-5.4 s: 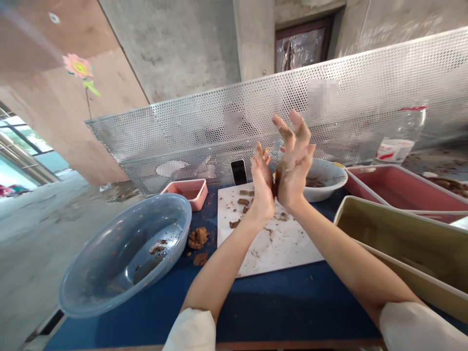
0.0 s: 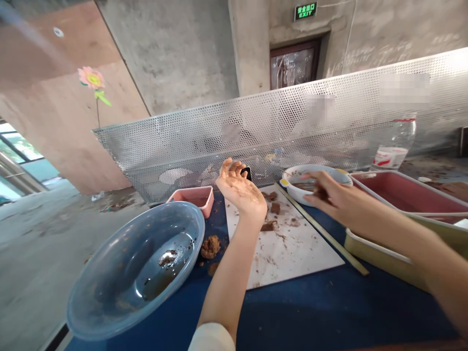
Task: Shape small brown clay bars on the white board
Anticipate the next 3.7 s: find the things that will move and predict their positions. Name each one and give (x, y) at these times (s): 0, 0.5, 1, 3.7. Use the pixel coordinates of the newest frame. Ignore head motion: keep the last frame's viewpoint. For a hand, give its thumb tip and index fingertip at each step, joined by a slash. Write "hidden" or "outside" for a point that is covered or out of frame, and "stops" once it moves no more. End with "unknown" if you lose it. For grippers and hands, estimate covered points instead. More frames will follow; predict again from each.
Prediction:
left hand: (220, 172)/(230, 162) (224, 168)/(229, 162) (269, 173)/(283, 167) (246, 166)/(245, 150)

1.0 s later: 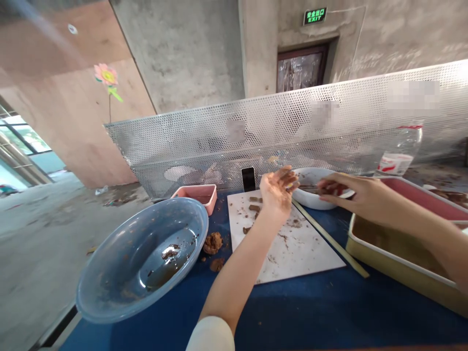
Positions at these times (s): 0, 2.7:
left hand: (274, 173)/(289, 167) (253, 165)/(252, 150)
right hand: (318, 197)/(318, 190) (292, 176)/(275, 149)

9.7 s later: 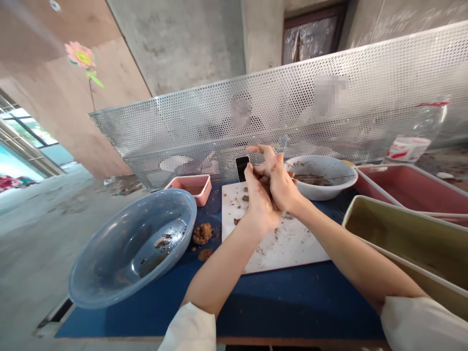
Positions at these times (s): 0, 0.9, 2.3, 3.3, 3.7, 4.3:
left hand: (253, 163)/(277, 165) (210, 150)/(233, 136) (211, 149)/(226, 136) (205, 147)/(216, 130) (203, 146)/(221, 133) (203, 145)/(223, 135)
right hand: (273, 150)/(247, 151) (242, 188)/(241, 175) (237, 187)/(235, 173) (245, 180)/(243, 175) (242, 184)/(242, 184) (242, 184)/(243, 184)

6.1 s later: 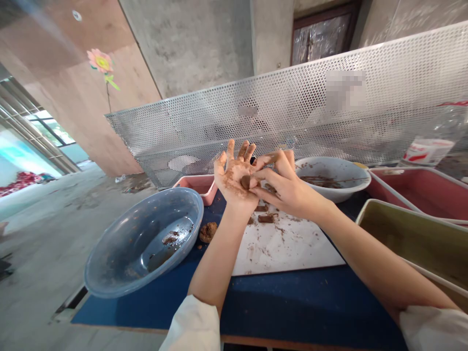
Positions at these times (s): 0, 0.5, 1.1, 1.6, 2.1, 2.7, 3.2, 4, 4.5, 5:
small brown clay piece: (246, 182) (246, 181) (251, 183) (264, 188) (259, 182) (254, 183) (255, 185) (271, 222) (279, 239) (279, 239)
left hand: (220, 146)/(236, 137) (221, 151)/(235, 143) (229, 152)/(239, 142) (243, 152)/(260, 139) (237, 151)/(254, 142) (232, 148)/(251, 142) (231, 150)/(246, 142) (293, 256)/(301, 242) (297, 316)/(313, 326) (301, 316)/(314, 327)
right hand: (254, 187)/(250, 186) (264, 199)/(268, 200) (272, 169)/(269, 170) (279, 149)/(264, 148) (258, 188)/(252, 180) (254, 187)/(249, 176) (254, 190)/(256, 184) (276, 228)/(277, 225) (279, 243)/(275, 237) (285, 248)/(280, 248)

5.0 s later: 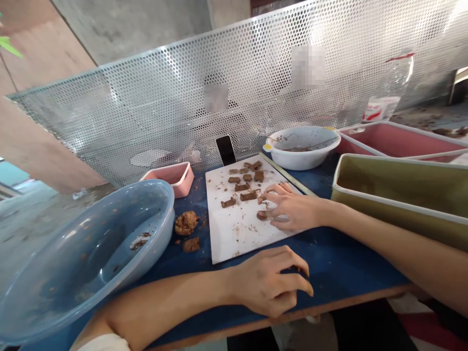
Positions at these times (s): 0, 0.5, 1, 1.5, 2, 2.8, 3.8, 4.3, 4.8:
left hand: (295, 287)/(309, 294) (294, 283)/(310, 292) (293, 280)/(310, 291) (294, 279)/(310, 290) (293, 280)/(309, 288) (293, 278)/(308, 287) stops
right hand: (270, 222)/(266, 223) (263, 214)/(262, 210) (259, 219)/(260, 215) (260, 220)/(257, 208) (259, 217)/(261, 215) (259, 217)/(261, 215) (264, 220)/(262, 224) (268, 220)/(264, 222) (269, 221)/(258, 217)

